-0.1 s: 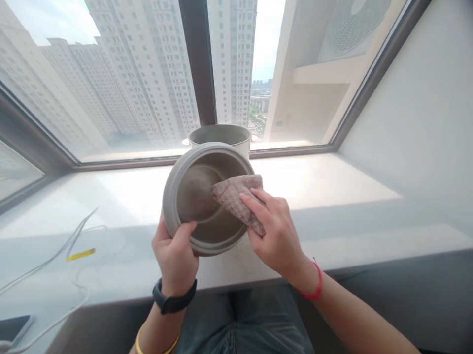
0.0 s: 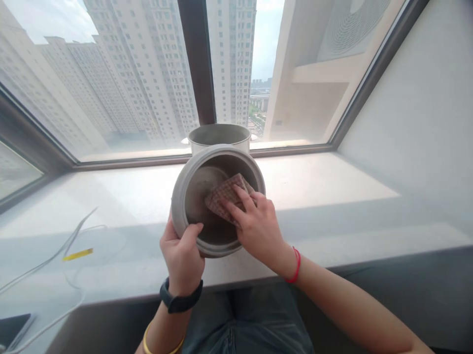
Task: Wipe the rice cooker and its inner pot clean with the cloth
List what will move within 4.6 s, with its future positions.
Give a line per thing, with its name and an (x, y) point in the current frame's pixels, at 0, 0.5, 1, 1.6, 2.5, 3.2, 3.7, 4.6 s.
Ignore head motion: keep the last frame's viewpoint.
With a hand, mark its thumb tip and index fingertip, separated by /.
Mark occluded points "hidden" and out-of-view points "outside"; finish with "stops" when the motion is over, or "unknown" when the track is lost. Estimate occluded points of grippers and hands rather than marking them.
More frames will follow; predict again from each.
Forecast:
metal inner pot: (217, 201) (224, 200) (219, 199) (222, 205) (217, 202) (230, 204) (222, 203) (223, 205)
pink checked cloth: (230, 198) (214, 220) (207, 229) (235, 210) (201, 225) (227, 224) (221, 223) (226, 222)
left hand: (202, 219)/(194, 210) (206, 219)/(189, 199) (204, 214)/(192, 206) (202, 210)/(195, 195) (211, 233)/(197, 228) (207, 216)/(186, 197) (201, 216)/(189, 206) (204, 221)/(182, 201)
right hand: (240, 219)/(225, 200) (219, 229)/(212, 222) (210, 228)/(199, 218) (229, 229)/(234, 220) (201, 265)/(191, 217) (245, 257)/(224, 230) (233, 260)/(219, 228) (241, 254)/(226, 230)

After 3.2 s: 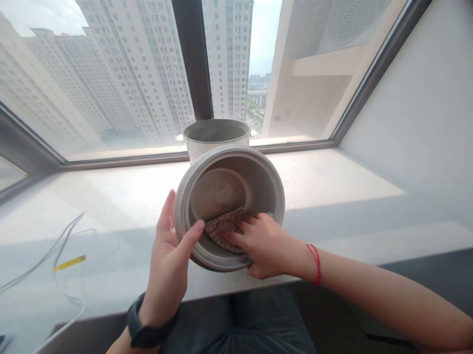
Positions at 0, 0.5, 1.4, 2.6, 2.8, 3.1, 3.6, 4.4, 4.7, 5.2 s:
pink checked cloth: (226, 227) (220, 226) (225, 225) (225, 230) (221, 230) (233, 226) (226, 233) (254, 185) (205, 215) (244, 206)
left hand: (204, 223)/(180, 200) (197, 221)/(184, 210) (201, 227)/(176, 204) (199, 223)/(186, 207) (212, 238)/(184, 222) (198, 219)/(183, 186) (209, 235)/(196, 231) (196, 225)/(183, 209) (208, 224)/(194, 208) (207, 228)/(190, 209)
right hand: (246, 263)/(223, 233) (233, 266)/(217, 232) (242, 260)/(225, 234) (245, 265)/(218, 239) (240, 266)/(218, 241) (261, 253)/(232, 237) (242, 279)/(225, 241) (253, 198)/(242, 199) (216, 231)/(203, 221) (246, 216)/(239, 210)

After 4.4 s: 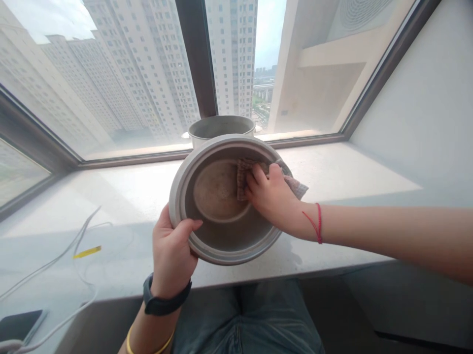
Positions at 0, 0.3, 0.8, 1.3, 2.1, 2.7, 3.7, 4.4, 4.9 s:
metal inner pot: (229, 200) (238, 198) (236, 198) (243, 217) (231, 210) (227, 192) (225, 215) (216, 183) (222, 176)
pink checked cloth: (258, 180) (209, 209) (248, 201) (260, 249) (319, 208) (265, 196) (264, 154) (274, 212) (224, 218)
left hand: (201, 217)/(189, 202) (212, 217)/(199, 202) (212, 220)/(195, 203) (208, 222)/(199, 202) (228, 232)/(216, 199) (222, 216)/(220, 235) (180, 226)/(184, 241) (181, 207)/(194, 194) (153, 215)/(211, 192)
right hand: (256, 193)/(246, 194) (220, 224)/(208, 215) (250, 211)/(243, 205) (279, 258)/(255, 249) (318, 210)/(322, 203) (270, 235)/(251, 203) (273, 158)/(261, 150) (245, 244)/(278, 226) (209, 267)/(195, 245)

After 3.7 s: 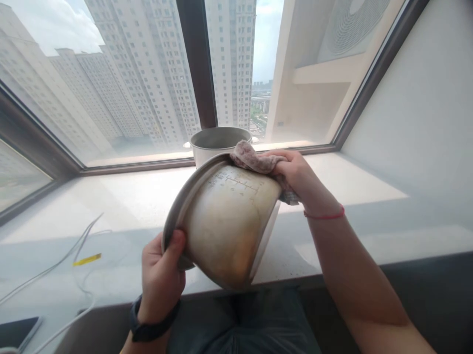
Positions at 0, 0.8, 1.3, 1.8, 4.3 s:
metal inner pot: (224, 220) (216, 190) (221, 184) (218, 209) (214, 224)
pink checked cloth: (259, 164) (269, 218) (223, 223) (274, 202) (217, 196)
left hand: (183, 229)/(185, 245) (184, 212)/(195, 201) (160, 218)/(211, 198) (174, 215)/(191, 207) (182, 248)/(207, 241)
right hand: (267, 168)/(256, 161) (242, 249)/(270, 230) (208, 270)/(196, 248) (276, 193)/(266, 180) (206, 252)/(178, 233)

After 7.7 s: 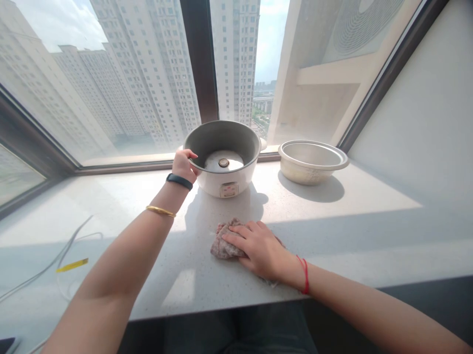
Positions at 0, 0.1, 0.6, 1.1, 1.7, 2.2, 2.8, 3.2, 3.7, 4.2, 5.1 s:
white rice cooker body: (223, 159) (221, 160) (221, 186) (228, 189) (231, 190) (229, 189) (238, 189) (239, 192) (226, 182) (234, 190) (231, 182)
pink checked cloth: (231, 243) (244, 257) (249, 191) (262, 172) (275, 154) (234, 238) (193, 219) (208, 180) (272, 203) (269, 192) (264, 176)
left hand: (197, 155)/(190, 152) (192, 157)/(187, 155) (194, 192)/(183, 170) (201, 197)/(186, 178) (203, 197)/(192, 175) (196, 200)/(183, 178) (164, 179)/(183, 175) (163, 182)/(183, 175) (156, 176)/(178, 171) (168, 180)/(187, 177) (169, 162)/(187, 166)
right hand: (239, 256)/(222, 237) (256, 264)/(235, 242) (262, 197)/(247, 185) unknown

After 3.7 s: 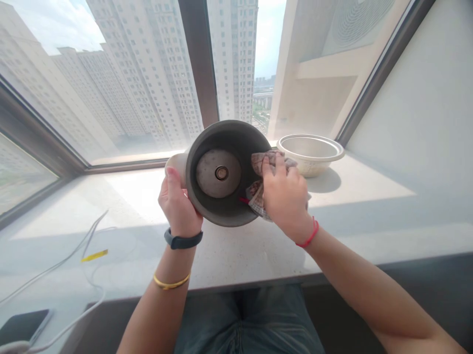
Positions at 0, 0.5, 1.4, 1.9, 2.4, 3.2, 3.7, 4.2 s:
white rice cooker body: (227, 173) (235, 179) (231, 172) (225, 166) (225, 166) (230, 170) (224, 173) (227, 168)
pink checked cloth: (264, 181) (261, 174) (256, 163) (290, 194) (295, 171) (222, 187) (252, 168) hidden
left hand: (166, 166)/(183, 163) (176, 169)/(192, 168) (176, 154)/(191, 158) (166, 154)/(182, 154) (167, 154)/(183, 155) (168, 159)/(185, 162) (167, 162)/(183, 161) (169, 158)/(184, 157)

